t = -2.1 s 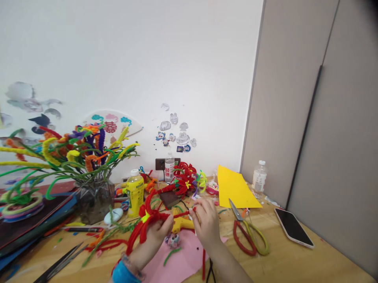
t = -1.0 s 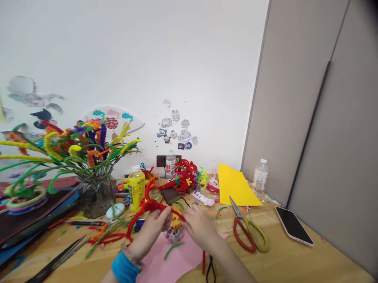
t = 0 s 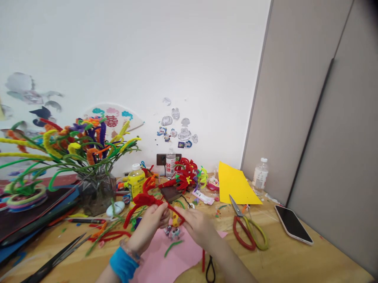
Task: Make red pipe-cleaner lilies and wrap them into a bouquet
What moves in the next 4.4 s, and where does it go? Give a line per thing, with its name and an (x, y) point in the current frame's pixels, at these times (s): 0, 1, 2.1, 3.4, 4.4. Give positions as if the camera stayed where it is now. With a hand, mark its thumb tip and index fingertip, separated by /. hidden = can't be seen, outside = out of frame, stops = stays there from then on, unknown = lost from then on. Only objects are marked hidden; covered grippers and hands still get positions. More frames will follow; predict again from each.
right hand: (184, 221)/(173, 208) (186, 210)/(185, 210) (184, 212)/(184, 221) (190, 206)/(188, 208) (183, 214)/(186, 219)

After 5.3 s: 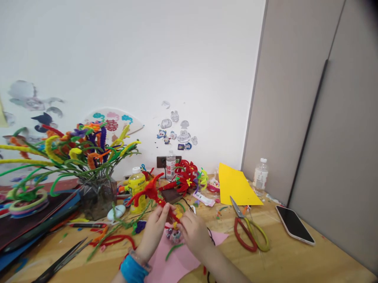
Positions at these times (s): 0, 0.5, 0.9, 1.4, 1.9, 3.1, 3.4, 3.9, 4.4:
red pipe-cleaner lily: (152, 193) (148, 208) (138, 228) (142, 214) (122, 223) (131, 231) (130, 231) (121, 234) (123, 228)
red pipe cleaner: (205, 270) (205, 270) (205, 270) (205, 270) (187, 240) (162, 231) (163, 232) (161, 229) (158, 225)
left hand: (172, 202)/(175, 211) (176, 207)/(171, 228) (182, 223)/(180, 228) (181, 226)/(178, 231) (169, 226)/(171, 226) (173, 242)/(172, 242) (171, 243)/(173, 242) (165, 237)/(169, 234) (165, 238)/(170, 237)
right hand: (179, 222)/(179, 229) (186, 217)/(183, 228) (183, 220)/(185, 230) (181, 220)/(183, 228) (186, 226)/(187, 228) (174, 235)/(176, 240) (173, 235)/(176, 239) (169, 233)/(173, 247) (175, 231)/(175, 237)

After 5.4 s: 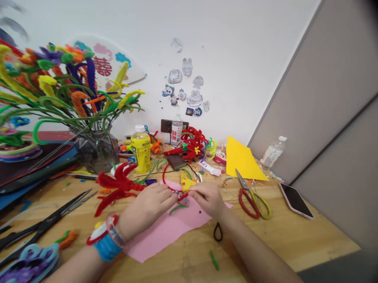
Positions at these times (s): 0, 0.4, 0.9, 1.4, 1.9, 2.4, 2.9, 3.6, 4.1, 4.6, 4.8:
red pipe-cleaner lily: (123, 186) (119, 194) (122, 198) (124, 196) (121, 197) (122, 198) (116, 194) (116, 201) (121, 203) (123, 198) (124, 203)
red pipe cleaner: (184, 197) (181, 201) (184, 200) (186, 196) (181, 196) (179, 196) (177, 200) (181, 190) (182, 191) (188, 206) (188, 198)
left hand: (174, 200)/(177, 203) (169, 198)/(174, 201) (167, 199)/(174, 204) (167, 198)/(173, 203) (163, 196)/(170, 199) (161, 194)/(172, 198) (157, 193)/(167, 194) (158, 192)/(167, 192) (163, 194)/(169, 197) (171, 204)/(175, 209) (169, 200)/(176, 204)
right hand: (187, 196)/(185, 201) (182, 207)/(185, 214) (188, 200)/(186, 205) (190, 189)/(190, 202) (186, 194)/(188, 206) (184, 200)/(187, 212) (179, 211)/(181, 217) (182, 198)/(185, 208) (185, 191)/(184, 205) (188, 200)/(191, 206) (182, 199)/(180, 210)

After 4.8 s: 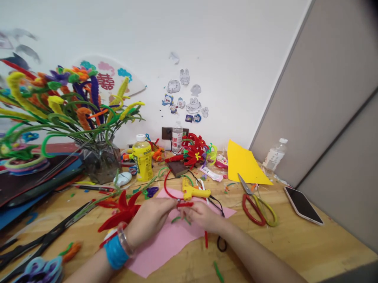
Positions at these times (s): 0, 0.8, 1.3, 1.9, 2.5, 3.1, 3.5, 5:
red pipe-cleaner lily: (125, 212) (119, 209) (119, 207) (133, 210) (134, 211) (143, 216) (131, 210) (128, 216)
red pipe cleaner: (189, 205) (177, 207) (174, 210) (181, 213) (189, 217) (187, 220) hidden hidden
left hand: (170, 208)/(177, 212) (167, 207)/(172, 208) (168, 206)/(171, 210) (179, 220)/(179, 225) (178, 218)/(179, 223) (183, 222)/(184, 227) (176, 216)/(179, 218) (176, 214)/(182, 218)
right hand: (183, 206)/(182, 218) (176, 217)/(178, 224) (176, 219)/(175, 225) (182, 218)/(188, 222) (184, 207)/(183, 213) (183, 212)/(185, 221) (178, 222)/(178, 223) (182, 208)/(186, 213)

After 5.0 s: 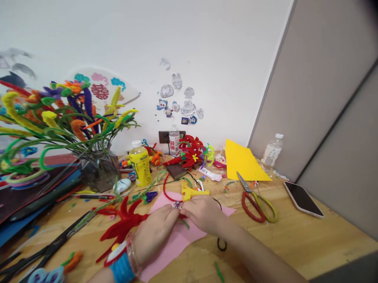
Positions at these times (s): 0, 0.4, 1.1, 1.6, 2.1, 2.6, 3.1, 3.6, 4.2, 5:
red pipe-cleaner lily: (128, 222) (127, 226) (131, 219) (125, 223) (128, 217) (128, 219) (126, 224) (130, 212) (130, 218) (156, 190)
red pipe cleaner: hidden (182, 204) (180, 218) (183, 209) (179, 210) (182, 209) (180, 210) (181, 210) (181, 210) (184, 198)
left hand: (174, 217)/(181, 221) (172, 211)/(180, 211) (180, 222)/(182, 213) (175, 212)/(181, 217) (175, 222)/(181, 206) (176, 217)/(183, 208) (172, 214)/(176, 214) (171, 212)/(180, 214) (169, 214)/(178, 219) (171, 210)/(178, 204)
right hand: (181, 211)/(185, 215) (178, 209)/(181, 222) (179, 208)/(185, 218) (179, 215)/(181, 228) (186, 204)/(178, 224) (186, 202)/(182, 225) (179, 207)/(178, 223) (181, 213)/(182, 222) (183, 213)/(184, 222) (187, 203)/(185, 209)

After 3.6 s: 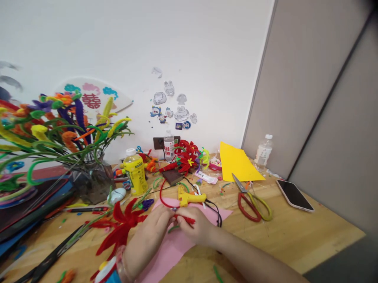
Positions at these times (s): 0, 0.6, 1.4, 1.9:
red pipe-cleaner lily: (126, 222) (125, 229) (152, 198) (138, 186)
red pipe cleaner: (177, 216) (178, 216) (180, 204) (165, 210)
left hand: (168, 219)/(177, 221) (165, 221)/(175, 225) (168, 217)/(174, 210) (157, 200)/(158, 205)
right hand: (178, 219)/(179, 228) (179, 219)/(182, 229) (184, 209)/(181, 215) (169, 232)/(169, 217)

